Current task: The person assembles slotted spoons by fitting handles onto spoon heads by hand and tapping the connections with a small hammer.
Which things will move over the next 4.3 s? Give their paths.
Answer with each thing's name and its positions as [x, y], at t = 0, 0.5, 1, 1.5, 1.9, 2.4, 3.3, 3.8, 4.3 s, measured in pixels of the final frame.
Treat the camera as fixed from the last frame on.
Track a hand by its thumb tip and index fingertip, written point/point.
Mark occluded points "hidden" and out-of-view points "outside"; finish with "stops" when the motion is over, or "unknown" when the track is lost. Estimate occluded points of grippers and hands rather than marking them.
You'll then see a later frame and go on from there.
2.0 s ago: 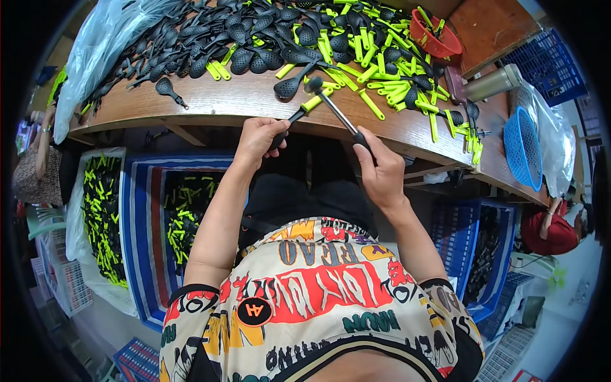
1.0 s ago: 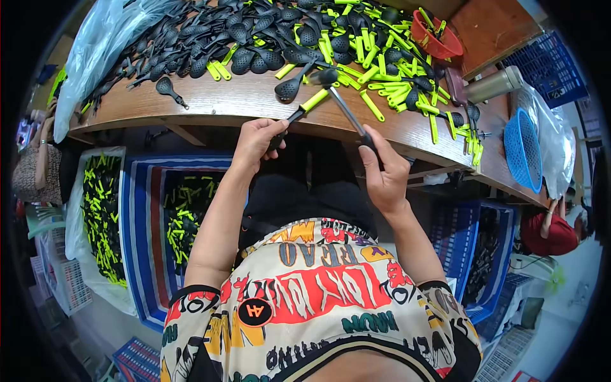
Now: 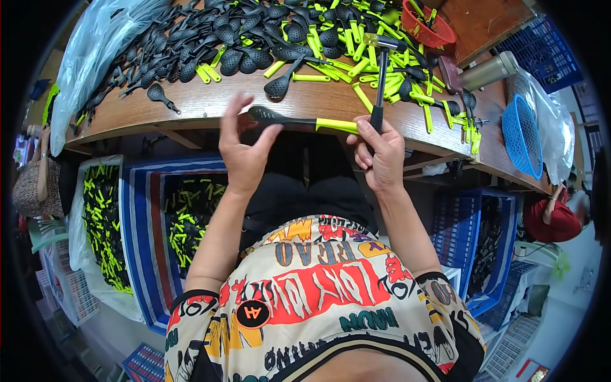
small metal hammer with black grip: [381, 84] [365, 91] [358, 93] [311, 122] [292, 127] [308, 114] [345, 96] [356, 100] [351, 108]
black slotted spoon with lime handle: [307, 122] [297, 131] [289, 133] [252, 125] [252, 124] [252, 123] [278, 135] [285, 132] [282, 128]
left hand: [277, 124]/[245, 95] [305, 128]/[307, 123] [299, 133]/[298, 124] [257, 118]/[253, 116] [258, 117]/[254, 116] [257, 117]/[254, 116] [281, 137]/[280, 125] [300, 140]/[296, 118] [291, 135]/[291, 118]
right hand: [362, 122]/[358, 122] [347, 132]/[343, 127] [342, 134]/[340, 127] [333, 157]/[334, 144] [317, 157]/[321, 139] [327, 149]/[331, 133] [341, 136]/[337, 132] [339, 141]/[341, 136] [332, 151]/[335, 145]

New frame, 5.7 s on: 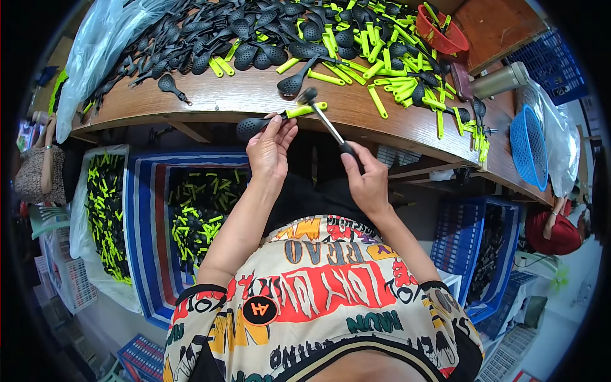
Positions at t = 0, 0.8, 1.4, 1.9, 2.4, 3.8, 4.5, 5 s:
small metal hammer with black grip: [328, 124] [334, 124] [367, 94] [345, 113] [436, 72] [443, 75] stops
black slotted spoon with lime handle: [282, 117] [279, 117] [294, 125] [236, 158] hidden hidden hidden hidden
left hand: [278, 118]/[279, 114] [274, 117]/[275, 117] [285, 126]/[289, 122] [236, 156]/[235, 151] [244, 138]/[240, 122] [469, 348]/[515, 325] [435, 370]/[485, 355] [440, 277]/[453, 275]
right hand: [346, 156]/[348, 145] [353, 154]/[360, 139] [357, 133]/[354, 130] [340, 152]/[340, 149] [416, 96]/[413, 93] [420, 91]/[417, 88] stops

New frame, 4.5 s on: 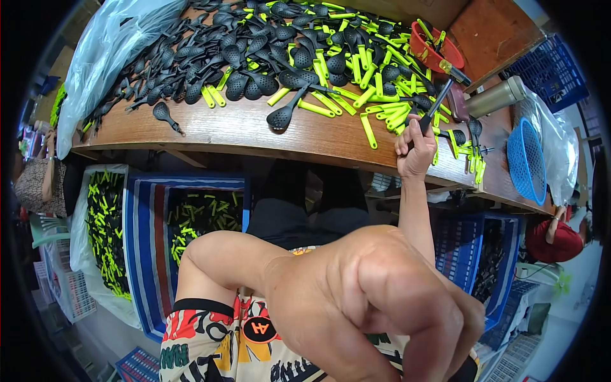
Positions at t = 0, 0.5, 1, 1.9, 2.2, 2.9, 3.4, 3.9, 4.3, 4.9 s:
small metal hammer with black grip: [437, 102] [438, 103] [438, 103] [438, 103] [438, 101] [436, 97] [402, 69] [420, 63] [416, 73] [414, 76]
black slotted spoon with lime handle: hidden hidden hidden hidden hidden hidden hidden [387, 66] [377, 76] [355, 85]
left hand: outside [395, 344]/[409, 341] [397, 160]/[419, 152] [420, 288]/[444, 178] [323, 187]/[320, 185] [327, 210]/[322, 216] [322, 220]/[318, 218] [434, 268]/[453, 248] outside/[515, 343] [341, 87]/[338, 88]
right hand: [415, 120]/[411, 118] [413, 121]/[411, 119] [412, 121]/[412, 118] [412, 122]/[412, 119] [412, 122]/[411, 118] [411, 121]/[409, 117] [393, 96]/[400, 102] [397, 89]/[405, 92] [389, 104]/[398, 105] [388, 120]/[394, 118]

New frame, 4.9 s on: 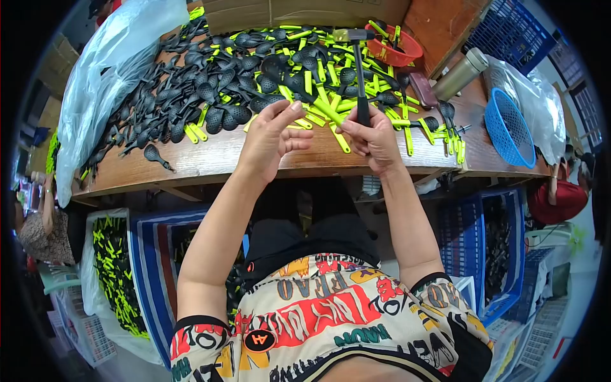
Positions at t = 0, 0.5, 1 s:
small metal hammer with black grip: [360, 76] [336, 115] [345, 107]
black slotted spoon with lime handle: [309, 98] [290, 148] [308, 169]
left hand: [296, 103]/[297, 105] [288, 143]/[290, 144] [274, 163]/[276, 155]
right hand: [345, 122]/[351, 119] [337, 148]/[338, 152] [340, 149]/[345, 146]

